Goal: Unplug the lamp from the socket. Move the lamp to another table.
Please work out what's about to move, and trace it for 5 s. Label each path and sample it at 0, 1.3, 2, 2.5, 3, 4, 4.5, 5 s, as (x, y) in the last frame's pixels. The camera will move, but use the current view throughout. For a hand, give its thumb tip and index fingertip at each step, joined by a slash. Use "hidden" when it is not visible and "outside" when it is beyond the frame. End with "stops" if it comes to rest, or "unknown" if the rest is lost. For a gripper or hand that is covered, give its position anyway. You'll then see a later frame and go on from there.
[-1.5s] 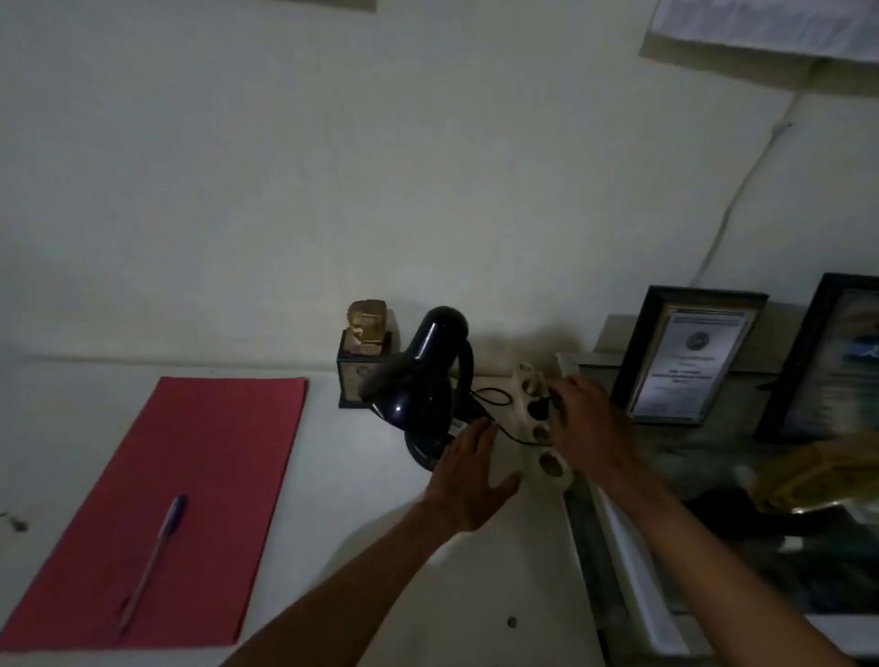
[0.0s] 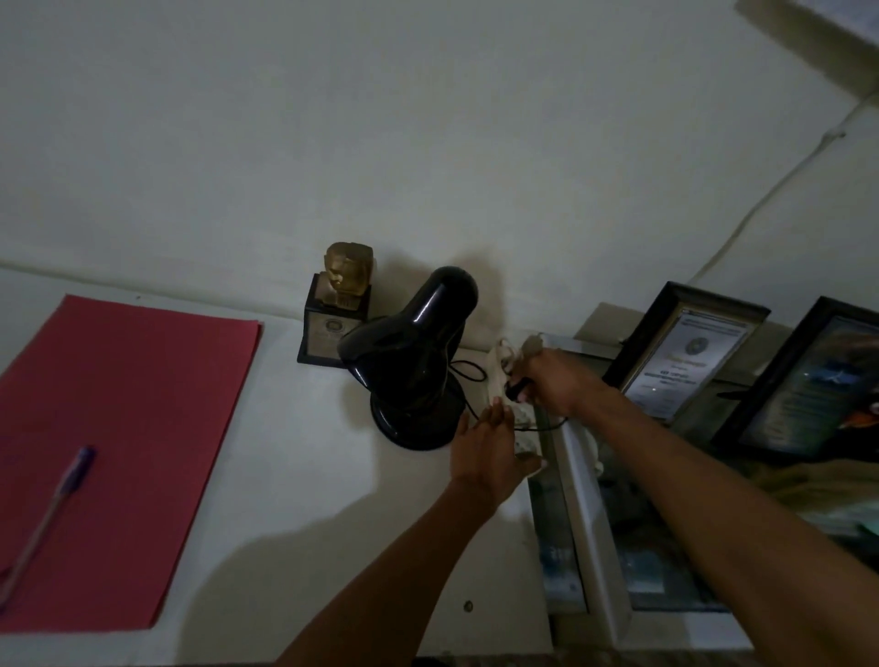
black desk lamp: (415, 358) (415, 358) (401, 354) (399, 353) (396, 350) (419, 326) (612, 582) outside
black lamp plug with cord: (516, 389) (503, 431) (366, 458) (288, 450) (304, 436) (277, 465) (325, 620) outside
left hand: (543, 452)/(505, 401) (488, 432)/(509, 440) (374, 454)/(389, 457) (302, 441)/(313, 446) (313, 428)/(326, 430) (280, 461)/(305, 462) (332, 620)/(370, 624) outside
right hand: (531, 387)/(517, 385) (490, 435)/(507, 415) (416, 440)/(444, 366) (446, 420)/(436, 387) (384, 444)/(445, 363) (371, 453)/(450, 381) outside/(586, 604) outside

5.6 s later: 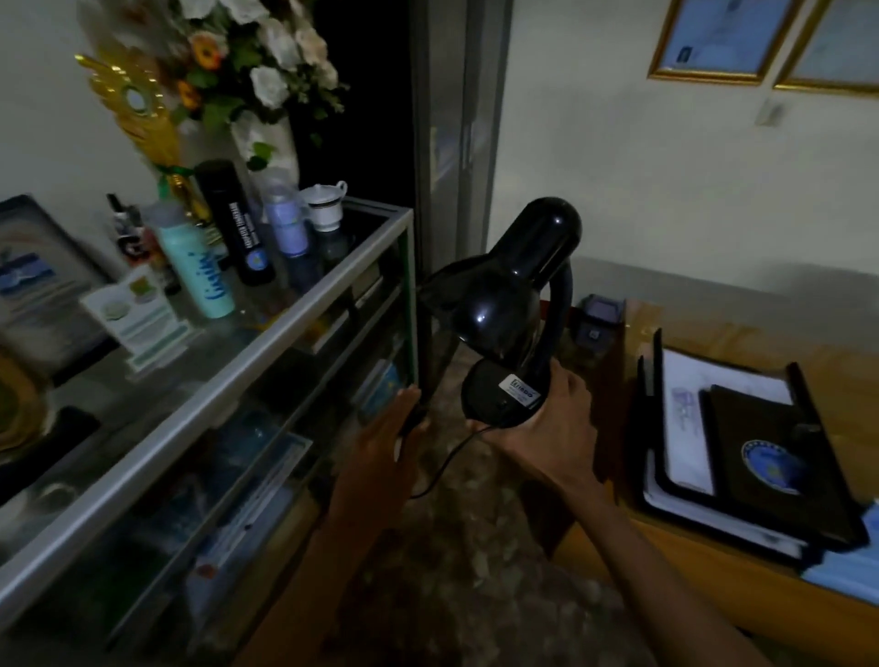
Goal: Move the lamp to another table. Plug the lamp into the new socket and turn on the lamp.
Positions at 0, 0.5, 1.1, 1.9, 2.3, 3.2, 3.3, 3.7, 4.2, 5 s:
black desk lamp: (508, 311) (567, 204) (678, 165) (843, 176) outside outside outside outside outside outside
black lamp plug with cord: (413, 414) (490, 263) (596, 190) (753, 183) (838, 199) outside outside outside outside outside
left hand: (424, 419)/(419, 395) (498, 263)/(501, 254) (602, 190)/(606, 187) (755, 182)/(771, 183) (836, 199)/(857, 201) outside outside outside outside outside
right hand: (482, 415)/(534, 356) (529, 276)/(584, 252) (625, 214)/(683, 211) (765, 201)/(831, 215) (846, 221)/outside outside outside outside outside outside

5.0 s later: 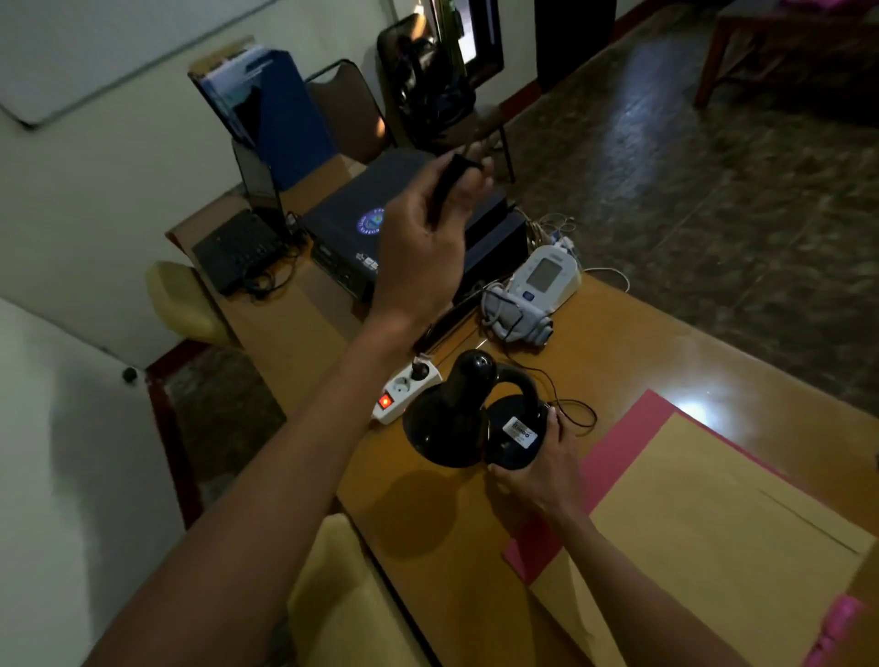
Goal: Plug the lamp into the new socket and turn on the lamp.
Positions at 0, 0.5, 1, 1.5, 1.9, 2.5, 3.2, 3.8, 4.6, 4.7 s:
black desk lamp: (475, 413) (546, 372) (570, 347) (580, 332) stops
black lamp plug with cord: (455, 176) (416, 210) (408, 270) (393, 312) (372, 396) (394, 397) (401, 378) stops
left hand: (469, 180)/(475, 160) (430, 209)/(436, 193) (422, 271)/(425, 256) (403, 314)/(409, 299) (383, 394)/(381, 384) (378, 398)/(383, 402) (390, 410)/(375, 386) (392, 411)/(375, 385) (387, 420)/(365, 396) (386, 427)/(367, 402)
right hand: (486, 466)/(551, 409) (550, 426)/(594, 360) (575, 406)/(613, 336) (589, 399)/(618, 340) (534, 432)/(531, 416) (391, 401)/(391, 395) (396, 374)/(380, 357) (391, 383)/(374, 356) (407, 400)/(407, 372) (423, 407)/(427, 385)

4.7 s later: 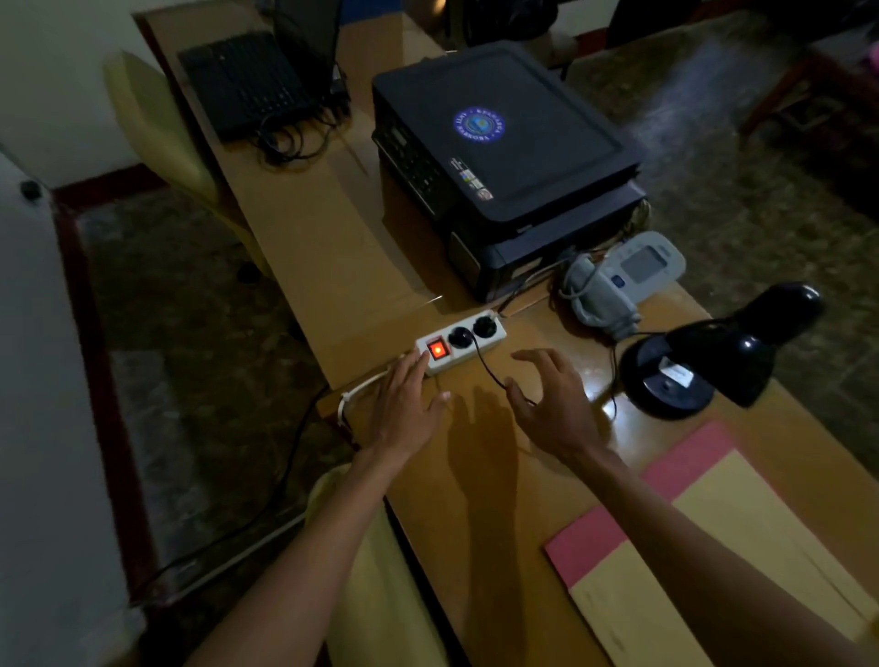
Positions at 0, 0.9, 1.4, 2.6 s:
black desk lamp: (714, 353) (706, 336) (707, 328) (699, 322)
left hand: (448, 387)/(425, 349) (592, 524)/(552, 455) stops
right hand: (507, 382)/(514, 356) (651, 407)/(669, 373) (665, 409)/(669, 370) (670, 408)/(669, 375)

